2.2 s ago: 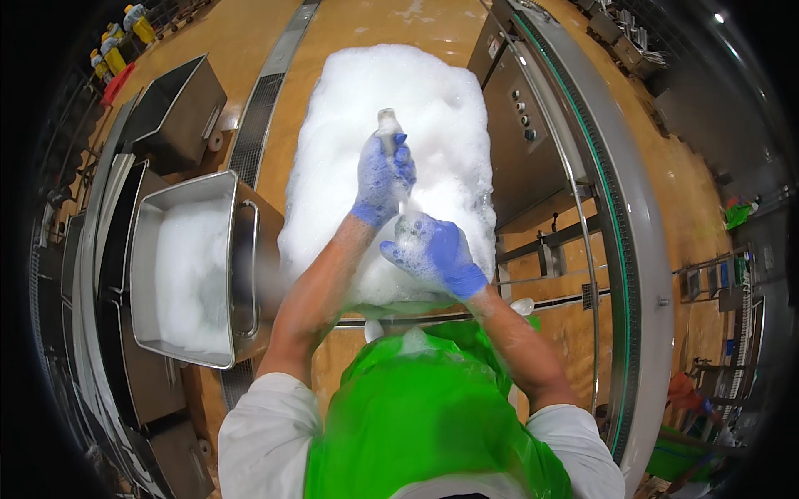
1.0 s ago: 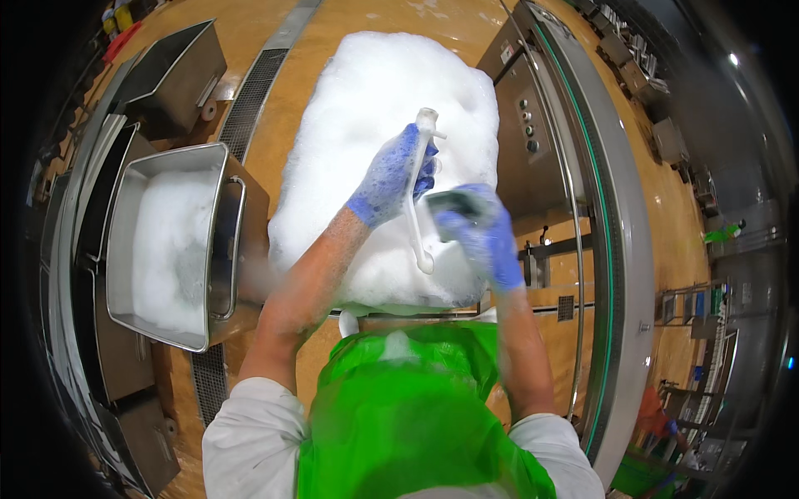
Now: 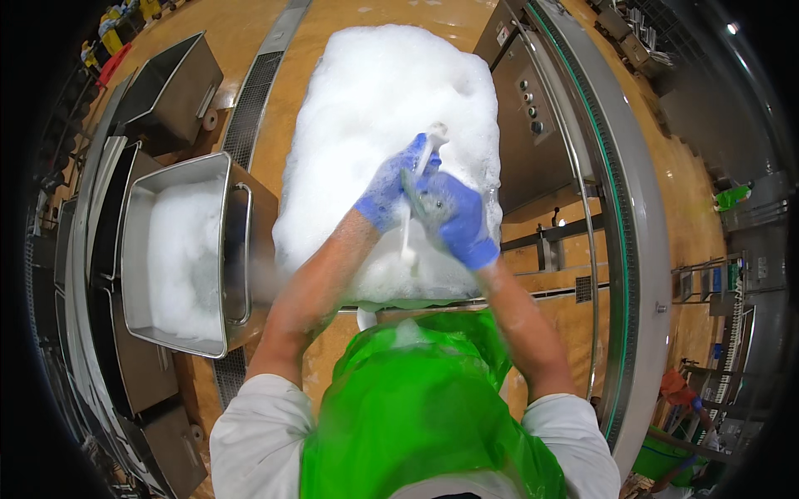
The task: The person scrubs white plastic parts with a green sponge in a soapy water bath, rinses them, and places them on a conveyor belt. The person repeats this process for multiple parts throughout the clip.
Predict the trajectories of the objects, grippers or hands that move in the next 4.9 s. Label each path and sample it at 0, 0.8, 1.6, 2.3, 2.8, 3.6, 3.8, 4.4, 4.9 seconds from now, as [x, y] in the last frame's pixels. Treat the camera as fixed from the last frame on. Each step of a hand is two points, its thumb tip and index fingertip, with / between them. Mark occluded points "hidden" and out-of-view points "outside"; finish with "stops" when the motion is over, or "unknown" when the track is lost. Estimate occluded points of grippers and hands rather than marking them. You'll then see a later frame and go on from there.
white plastic hooked part: [415, 177] [403, 189] [396, 174] [377, 172] [376, 171] [372, 170] [351, 164] [373, 169] [541, 131]
green sponge: [422, 200] [415, 226] [414, 252] [409, 204] [404, 207] [408, 212] [400, 257] [423, 236] [431, 221]
left hand: [416, 138]/[434, 156] [419, 129]/[425, 147] [384, 108]/[408, 129] [321, 111]/[373, 138] [331, 104]/[370, 129] [309, 131]/[370, 138] [283, 128]/[335, 128] [330, 112]/[359, 127] [574, 100]/[562, 95]
right hand: [416, 185]/[417, 174] [409, 225]/[394, 212] [392, 254]/[392, 261] [398, 214]/[403, 201] [401, 227]/[394, 211] [407, 225]/[405, 216] [408, 258]/[400, 248] [414, 234]/[410, 219] [438, 233]/[435, 217]

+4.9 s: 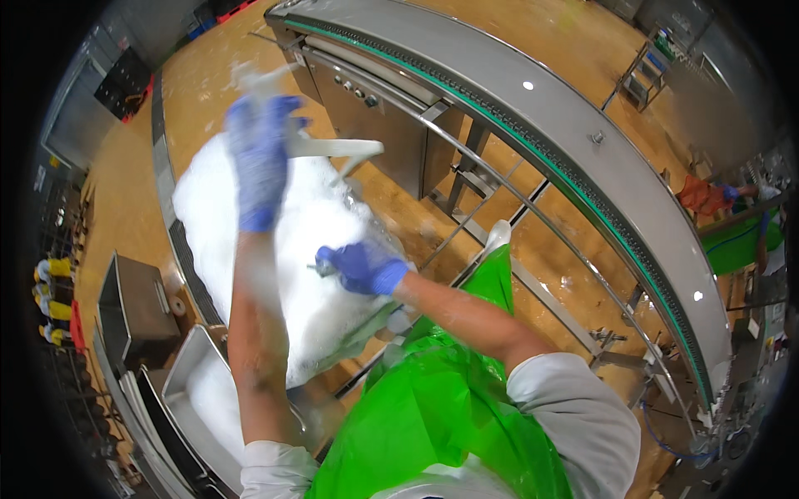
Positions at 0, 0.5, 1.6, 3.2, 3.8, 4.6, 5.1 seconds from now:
white plastic hooked part: [297, 143] [425, 146] [421, 133] stops
white plastic hooked part: hidden hidden hidden [244, 198] [276, 204] stops
left hand: [279, 103]/[282, 104] [453, 112]/[443, 87] [301, 174]/[296, 174] [256, 224]/[253, 221] [285, 231]/[287, 230] [276, 268]/[271, 261] [289, 233]/[288, 220]
right hand: [338, 269]/[326, 260] [312, 275]/[300, 263] [318, 289]/[312, 292] [303, 231]/[302, 227] [305, 215]/[303, 209] [304, 258]/[301, 252] [312, 239]/[310, 232]

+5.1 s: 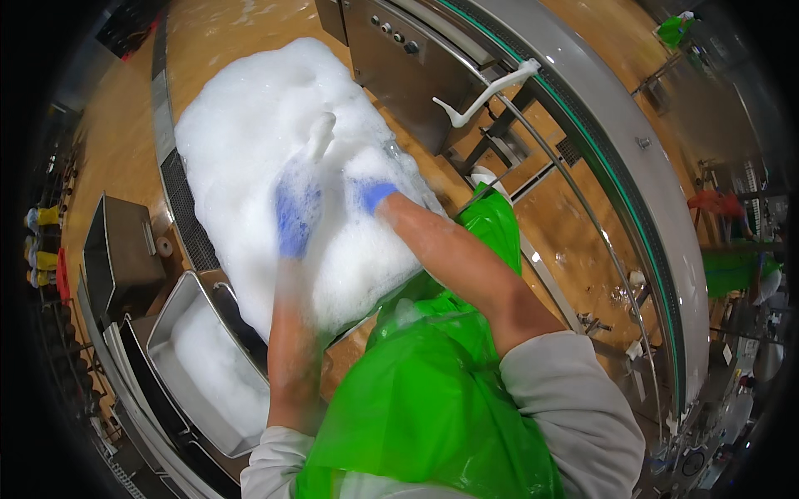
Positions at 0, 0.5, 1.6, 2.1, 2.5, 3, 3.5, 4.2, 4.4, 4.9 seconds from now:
white plastic hooked part: [317, 140] [327, 144] [272, 163] [290, 158] [273, 169] [277, 156] [271, 169] [268, 177] [267, 179] [264, 184]
green sponge: hidden hidden hidden [322, 162] [308, 135] [292, 131] [323, 149] [287, 154] [275, 154] [316, 141]
left hand: [325, 174]/[324, 159] [330, 161]/[335, 167] [277, 158]/[273, 154] [295, 170]/[303, 172] [255, 176]/[276, 172] [262, 168]/[283, 172] [265, 168]/[285, 174] [305, 180]/[299, 174] [302, 186]/[294, 182] [297, 181]/[294, 187]
right hand: [341, 182]/[337, 174] [344, 188]/[340, 179] [311, 156]/[312, 138] [319, 162]/[320, 164] [307, 144]/[301, 137] [300, 146]/[299, 139] [321, 157]/[322, 147] [290, 181]/[281, 172] [287, 179]/[280, 176] [320, 161]/[326, 147]

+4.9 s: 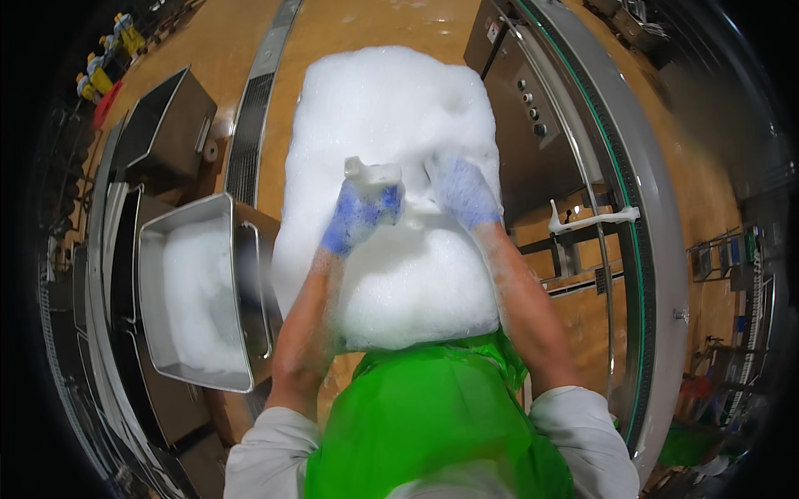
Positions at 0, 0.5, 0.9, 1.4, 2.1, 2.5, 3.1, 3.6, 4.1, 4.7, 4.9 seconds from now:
white plastic hooked part: [375, 178] [387, 171] [398, 165] hidden hidden hidden hidden hidden [387, 180] [393, 181] [379, 184]
green sponge: [433, 167] [424, 179] [415, 192] [418, 176] [423, 168] [425, 157] [430, 181] [432, 175] [435, 167] [403, 144] [407, 155]
left hand: [407, 197]/[399, 199] [413, 192]/[409, 192] [409, 183]/[403, 195] [419, 196]/[410, 211] [422, 191]/[417, 212] [415, 183]/[411, 204] [404, 216]/[401, 211] [371, 163]/[376, 159] [392, 164]/[396, 177] [401, 189]/[399, 176] [384, 183]/[381, 177]
right hand: [427, 187]/[438, 177] [422, 195]/[417, 188] [423, 209]/[412, 191] [435, 171]/[427, 159] [414, 175]/[415, 162] [410, 160]/[405, 164] [438, 188]/[441, 172] [388, 189]/[390, 182] [404, 190]/[403, 188] [379, 178]/[381, 166] [395, 173]/[396, 159]

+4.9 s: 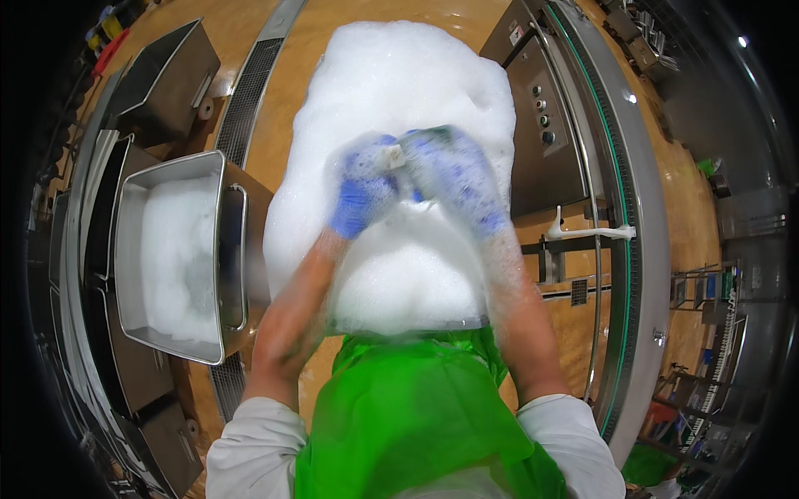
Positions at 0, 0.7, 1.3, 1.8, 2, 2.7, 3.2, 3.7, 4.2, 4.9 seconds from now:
white plastic hooked part: [397, 162] [417, 171] [419, 168] [420, 166] [421, 165] [434, 179] [410, 191] [434, 233] [421, 231] [433, 256]
green sponge: [431, 137] [440, 157] [452, 167] [431, 178] [448, 156] [488, 161] [428, 244] [448, 238] [461, 273] [465, 317]
left hand: [402, 162]/[401, 155] [418, 169]/[418, 169] [419, 180]/[432, 164] [422, 184]/[424, 181] [423, 187]/[420, 187] [449, 149]/[450, 139] [404, 125]/[414, 123] [428, 169]/[429, 170] [423, 140]/[423, 162] [422, 174]/[402, 191]
right hand: [416, 153]/[418, 140] [423, 157]/[422, 156] [441, 161]/[455, 139] [427, 172]/[432, 155] [454, 165]/[455, 147] [498, 192]/[499, 147] [453, 261]/[438, 230] [425, 267]/[427, 247] [437, 283]/[454, 261] [471, 298]/[455, 282]

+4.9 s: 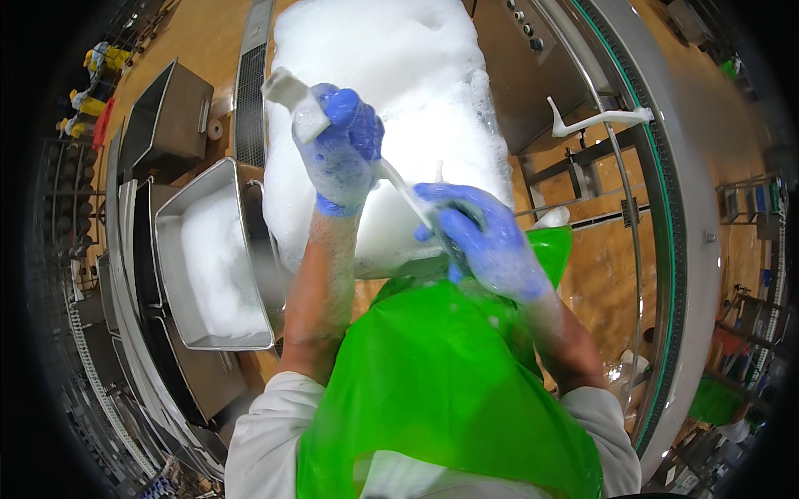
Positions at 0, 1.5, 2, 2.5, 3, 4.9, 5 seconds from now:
white plastic hooked part: [381, 168] [545, 304] [497, 277] [486, 291] [497, 285] [363, 138] [367, 151]
green sponge: [452, 231] [534, 333] [520, 350] [516, 358] [519, 317] [394, 160] [409, 201]
left hand: [336, 95]/[328, 118] [565, 247]/[544, 262] [509, 221]/[510, 229] [502, 225]/[506, 228] [518, 231]/[514, 224] [355, 142]/[411, 117] [331, 127]/[387, 114]
right hand: [448, 207]/[434, 196] [532, 326]/[527, 313] [509, 353]/[522, 331] [491, 365]/[495, 350] [504, 319]/[502, 308] [403, 164]/[397, 153] [414, 200]/[405, 182]

